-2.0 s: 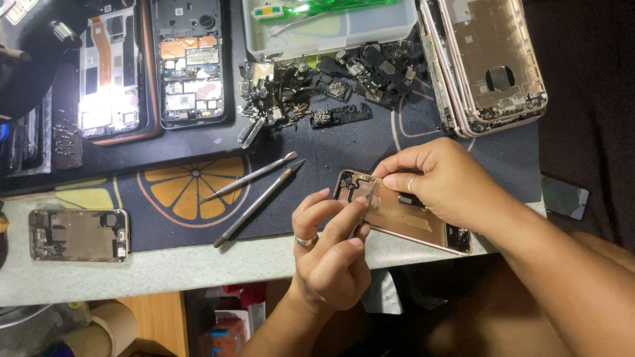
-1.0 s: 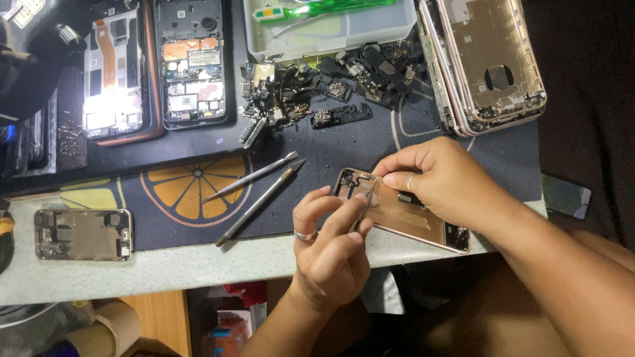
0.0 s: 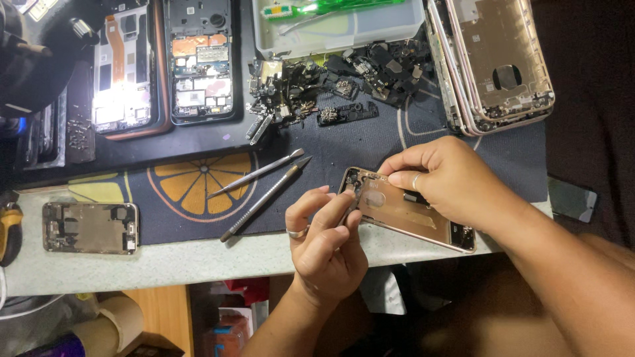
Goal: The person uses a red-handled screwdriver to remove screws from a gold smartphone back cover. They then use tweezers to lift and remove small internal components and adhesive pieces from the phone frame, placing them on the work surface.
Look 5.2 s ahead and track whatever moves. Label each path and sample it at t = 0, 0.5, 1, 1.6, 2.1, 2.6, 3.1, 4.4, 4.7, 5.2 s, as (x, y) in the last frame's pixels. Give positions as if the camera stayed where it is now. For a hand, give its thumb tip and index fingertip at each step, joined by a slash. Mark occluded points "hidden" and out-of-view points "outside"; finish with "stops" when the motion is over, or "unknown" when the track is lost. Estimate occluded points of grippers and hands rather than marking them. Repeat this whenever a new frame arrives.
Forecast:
left hand: (357, 209)/(339, 229) (365, 204)/(346, 227) (358, 205)/(343, 220) (363, 204)/(346, 222) (357, 210)/(338, 225) (353, 210)/(321, 236) (365, 206)/(339, 230) (364, 207)/(339, 230) (368, 205)/(343, 228) (352, 208)/(319, 230)

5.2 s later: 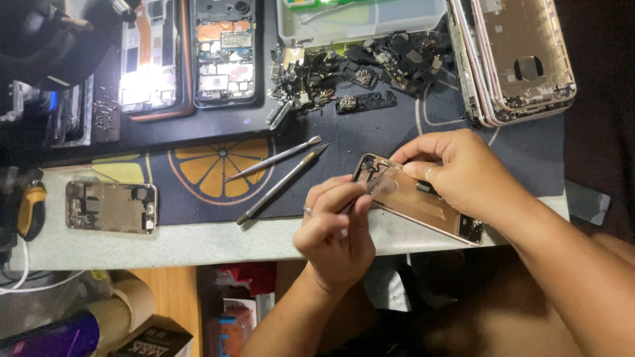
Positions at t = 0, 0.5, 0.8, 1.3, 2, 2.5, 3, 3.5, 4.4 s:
gold smartphone back cover: (419, 199) (419, 201) (422, 200) (415, 201) (396, 202) (391, 206) (398, 212) (398, 212) (392, 198)
red-handled screwdriver: (355, 199) (352, 198) (355, 199) (343, 196) (302, 205) (286, 210) (322, 243) (348, 259) (301, 201)
left hand: (368, 195)/(335, 214) (364, 192)/(338, 213) (367, 197)/(336, 222) (352, 193)/(324, 214) (320, 199)/(278, 205) (304, 206)/(266, 203) (341, 226)/(323, 253) (355, 242)/(346, 279) (312, 206)/(270, 202)
right hand: (406, 170)/(394, 164) (412, 169)/(392, 165) (413, 170)/(393, 164) (410, 171)/(392, 161) (401, 179)/(393, 161) (391, 189)/(385, 167) (392, 182)/(388, 168) (386, 181)/(385, 167) (388, 189)/(371, 148)

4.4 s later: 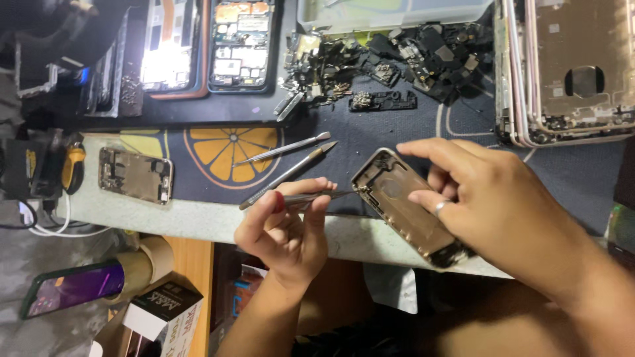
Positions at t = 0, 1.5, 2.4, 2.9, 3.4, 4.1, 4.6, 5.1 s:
gold smartphone back cover: (413, 208) (387, 206) (385, 207) (385, 205) (385, 205) (388, 201) (388, 196) (391, 196)
red-handled screwdriver: (310, 198) (284, 252) (323, 212) (323, 210) (323, 209) (328, 198) (335, 200) (333, 194)
left hand: (324, 203)/(274, 199) (295, 260)/(237, 269) (336, 206)/(312, 216) (337, 207)/(306, 218) (341, 206)/(308, 213) (329, 199)/(308, 202) (347, 198)/(324, 213) (354, 199)/(312, 210)
right hand: (410, 197)/(399, 147) (423, 253)/(412, 225) (424, 252)/(408, 218) (425, 242)/(407, 219) (422, 244)/(408, 219) (423, 240)/(410, 218) (425, 233)/(412, 215) (422, 235)/(412, 219)

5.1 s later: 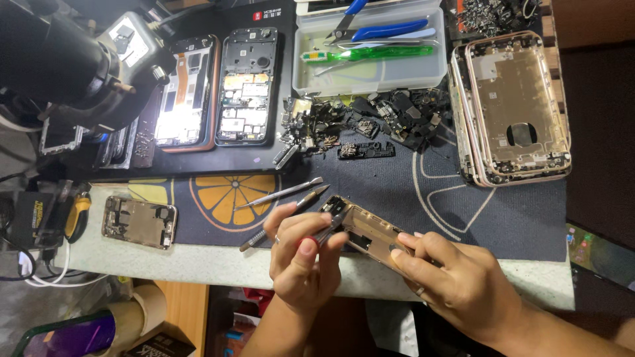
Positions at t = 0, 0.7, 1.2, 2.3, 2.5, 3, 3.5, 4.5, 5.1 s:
gold smartphone back cover: (375, 235) (373, 233) (371, 233) (376, 232) (375, 233) (372, 235) (371, 236) (360, 242) (360, 242)
red-handled screwdriver: (325, 231) (324, 231) (321, 227) (329, 225) (325, 225) (323, 225) (312, 225) (285, 226) (281, 225)
left hand: (343, 237)/(308, 243) (341, 236)/(306, 241) (332, 230)/(298, 236) (328, 230)/(307, 237) (329, 227)/(304, 237) (327, 228)/(298, 236) (327, 222)/(283, 230) (305, 223)/(251, 235) (299, 221)/(244, 237)
right hand: (405, 269)/(394, 254) (409, 266)/(395, 252) (411, 270)/(394, 251) (410, 271)/(396, 249) (408, 269)/(396, 249) (410, 273)/(395, 252) (408, 272)/(394, 249) (352, 202)/(346, 195) (365, 194)/(357, 190)

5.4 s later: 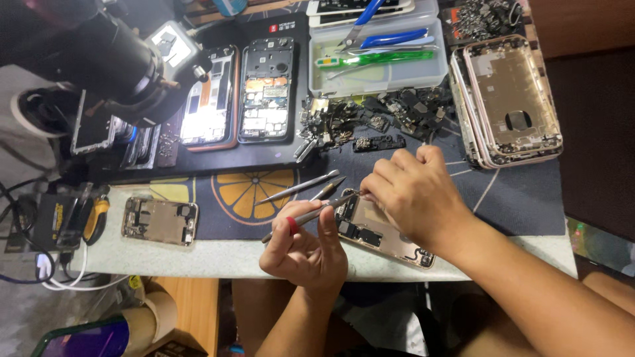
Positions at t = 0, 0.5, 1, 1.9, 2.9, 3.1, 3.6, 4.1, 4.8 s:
gold smartphone back cover: (385, 228) (385, 228) (385, 228) (387, 225) (403, 220) (396, 224) stops
red-handled screwdriver: (316, 212) (321, 210) (317, 214) (318, 214) (355, 228) (354, 229) (368, 230) (373, 230) (374, 229)
left hand: (330, 212)/(286, 223) (335, 211)/(293, 219) (332, 215)/(286, 227) (332, 216)/(287, 228) (354, 228)/(328, 243) (355, 231)/(334, 231) (374, 235)/(365, 231) stops
right hand: (368, 196)/(371, 191) (366, 200)/(370, 194) (373, 140)/(377, 137) (396, 288)/(387, 225) (437, 260)/(411, 229) (439, 268)/(407, 232) (428, 274)/(405, 237) (429, 270)/(407, 236) (438, 268)/(405, 234)

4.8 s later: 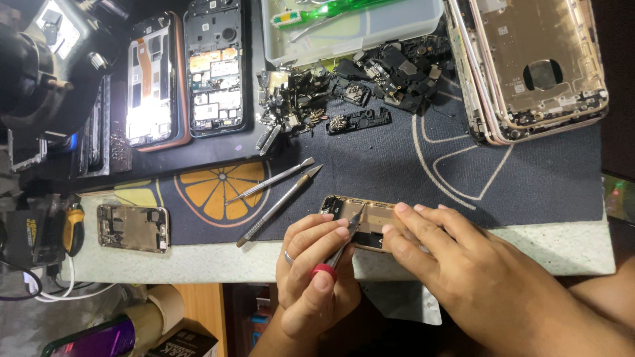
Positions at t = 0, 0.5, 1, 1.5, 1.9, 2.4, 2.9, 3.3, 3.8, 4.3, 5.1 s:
gold smartphone back cover: (376, 226) (379, 228) (379, 227) (391, 230) (389, 230) (388, 240) (386, 246) (379, 248) (377, 249) (374, 248) (370, 253)
red-handled screwdriver: (339, 250) (344, 251) (344, 249) (353, 258) (354, 253) (353, 262) (341, 250) (343, 258) (342, 244) (326, 251) (328, 249)
left hand: (352, 246)/(322, 271) (357, 245)/(328, 271) (359, 243)/(330, 272) (360, 250)/(342, 279) (368, 246)/(339, 280) (367, 259)/(350, 283) (373, 237)/(324, 271) (358, 251)/(328, 288) (348, 248)/(323, 273) (340, 239)/(289, 276) (348, 234)/(302, 272)

